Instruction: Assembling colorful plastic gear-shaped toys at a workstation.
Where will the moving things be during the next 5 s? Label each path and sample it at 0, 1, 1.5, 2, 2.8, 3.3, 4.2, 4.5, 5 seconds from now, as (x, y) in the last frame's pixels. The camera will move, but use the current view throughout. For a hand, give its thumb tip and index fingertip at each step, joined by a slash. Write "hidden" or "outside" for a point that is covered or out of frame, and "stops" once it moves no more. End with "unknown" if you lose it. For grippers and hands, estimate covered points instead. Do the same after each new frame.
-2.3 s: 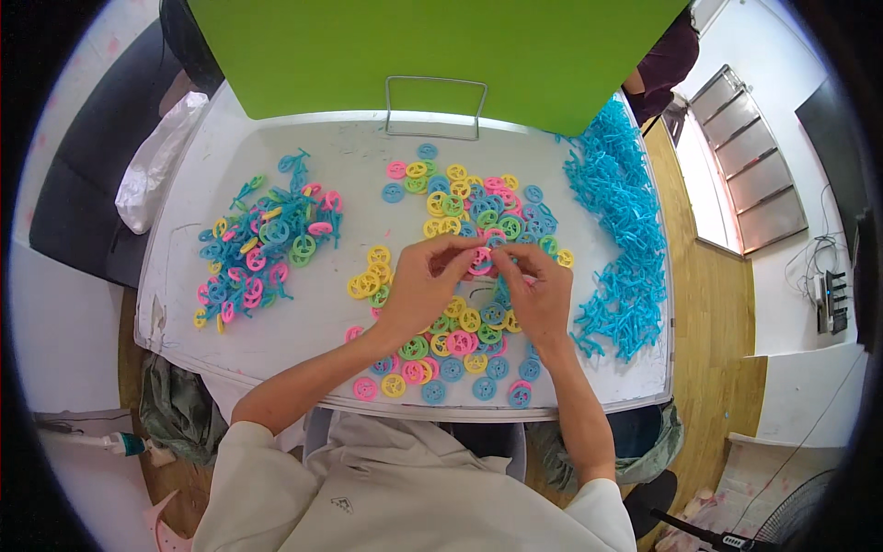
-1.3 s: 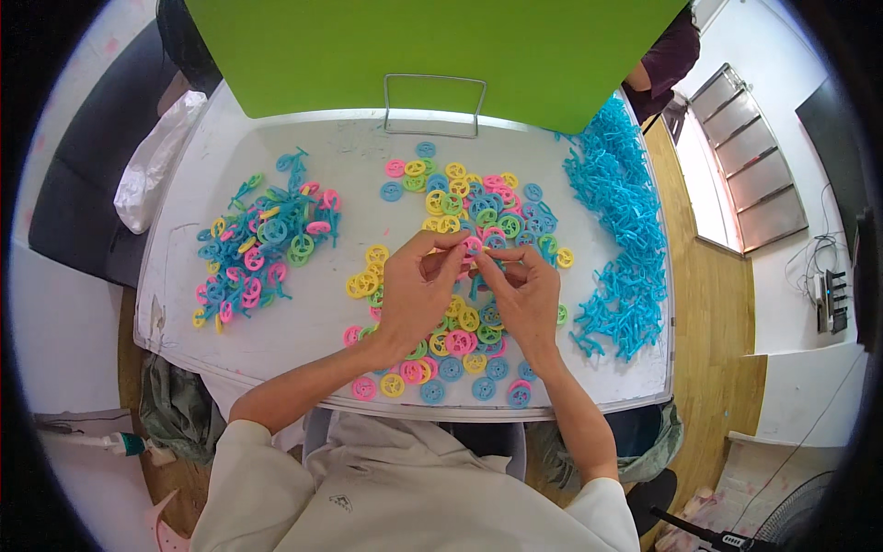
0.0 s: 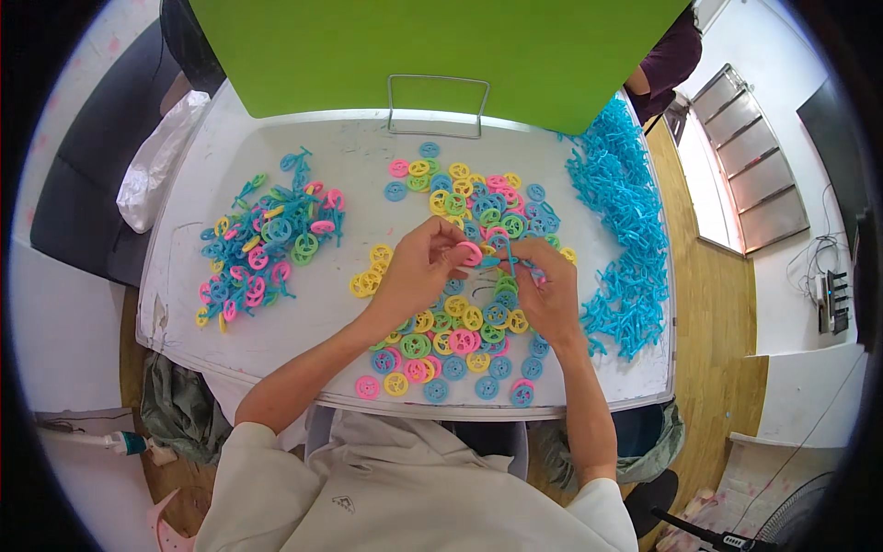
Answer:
pink plastic wheel: (468, 254) (486, 253) hidden hidden hidden hidden hidden hidden hidden
blue plastic toy stem: (508, 257) (511, 251) (481, 264) (302, 163) hidden hidden hidden hidden hidden
yellow plastic wheel: hidden hidden hidden (428, 246) (445, 240) (476, 247) (482, 266) (476, 254) (472, 258)
blue plastic toy stem: hidden hidden hidden hidden (629, 225) (552, 241) (504, 260) (513, 258) (503, 259)
left hand: (467, 247)/(464, 244) (467, 254)/(480, 242) (456, 234)/(467, 234) (285, 175)/(294, 146) (446, 249)/(445, 234) (479, 245)/(474, 242) (477, 264)/(480, 253) (482, 254)/(480, 250) (476, 261)/(472, 255)
right hand: (519, 267)/(508, 253) (504, 254)/(500, 258) (487, 276)/(495, 258) (603, 280)/(612, 267) (627, 230)/(627, 221) (568, 237)/(562, 229) (500, 258)/(499, 240) (498, 263)/(503, 241) (493, 268)/(496, 254)

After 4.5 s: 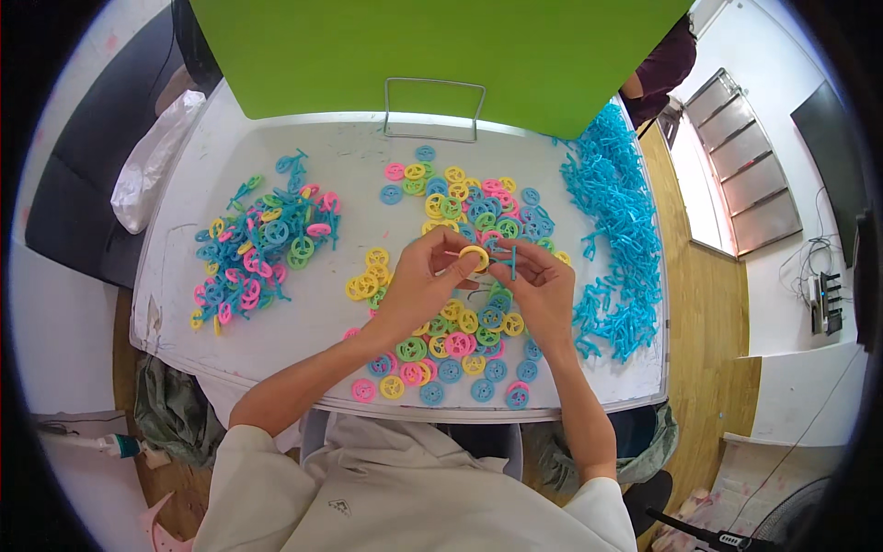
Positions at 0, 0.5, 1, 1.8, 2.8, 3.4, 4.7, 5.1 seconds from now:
yellow plastic wheel: (473, 258) (469, 261) (462, 262) (454, 265) (474, 259) (471, 255) (478, 256) (465, 246)
blue plastic toy stem: (509, 262) (499, 263) (497, 266) (491, 267) (489, 259) (494, 259) (502, 264) (481, 259)
left hand: (479, 258)/(477, 253) (473, 264)/(469, 258) (464, 265)/(462, 256) (457, 265)/(457, 260) (468, 252)/(471, 243) (466, 254)/(473, 232) (470, 253)/(477, 240) (460, 239)/(472, 233)
right hand: (495, 266)/(499, 245) (488, 272)/(492, 257) (481, 273)/(485, 252) (474, 274)/(473, 263) (491, 266)/(494, 257) (495, 268)/(493, 256) (490, 263)/(495, 257) (493, 276)/(487, 258)

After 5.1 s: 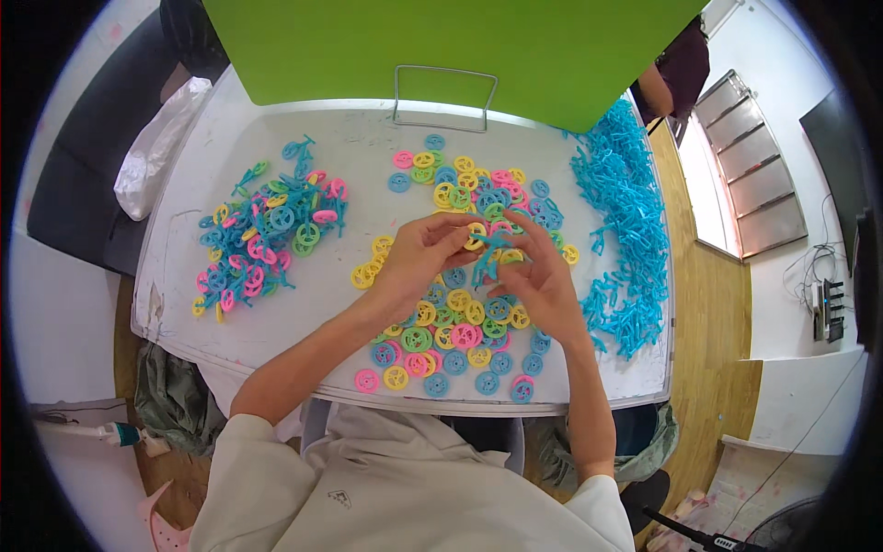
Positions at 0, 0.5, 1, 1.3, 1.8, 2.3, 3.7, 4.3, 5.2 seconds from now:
yellow plastic wheel: (473, 236) (519, 221) (520, 227) (526, 228) (526, 261) (521, 266) (516, 279) hidden hidden
blue plastic toy stem: (490, 250) (513, 249) (516, 243) (516, 243) (506, 264) (498, 265) (525, 250) (477, 226) hidden
yellow plastic wheel: hidden (488, 249) (481, 237) (481, 239) (480, 247) (473, 251) (494, 244) (450, 214) hidden
left hand: (469, 229)/(480, 223) (487, 244)/(492, 224) (488, 239)/(489, 231) (485, 241)/(487, 234) (479, 248)/(478, 245) (465, 253)/(468, 254) (483, 246)/(491, 235) (448, 220)/(460, 210) (439, 240)/(433, 217)
right hand: (501, 267)/(495, 248) (529, 242)/(526, 235) (524, 242)/(528, 235) (528, 240)/(533, 229) (507, 268)/(509, 251) (489, 275)/(495, 259) (510, 249)/(506, 247) (534, 243)/(537, 235) (550, 237)/(546, 225)

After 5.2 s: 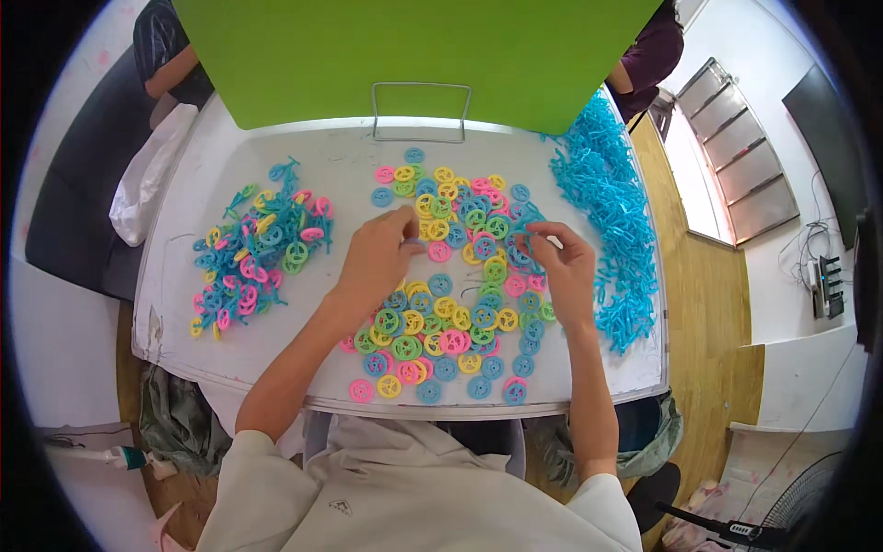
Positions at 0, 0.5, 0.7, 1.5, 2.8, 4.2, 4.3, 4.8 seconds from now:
blue plastic wheel: (415, 243) (456, 251) (458, 256) (461, 254) (465, 251) (528, 263) (538, 264) hidden
blue plastic toy stem: (524, 235) (494, 262) (487, 250) (486, 262) (494, 256) (523, 238) (528, 231) (513, 253)
blue plastic wheel: (440, 284) (440, 284) (440, 284) (440, 284) (440, 284) (441, 280) (441, 280) (471, 258)
left hand: (423, 250)/(416, 228) (465, 252)/(463, 244) (463, 252)/(462, 243) (459, 243)/(458, 244) (455, 248)/(462, 238) (446, 273)/(446, 253) (443, 277)/(441, 259) (471, 257)/(466, 253)
right hand: (531, 239)/(526, 228) (483, 272)/(481, 253) (486, 265)/(486, 244) (480, 271)/(489, 237) (484, 263)/(486, 254) (533, 232)/(520, 212) (533, 233)/(520, 215) (493, 252)/(490, 242)

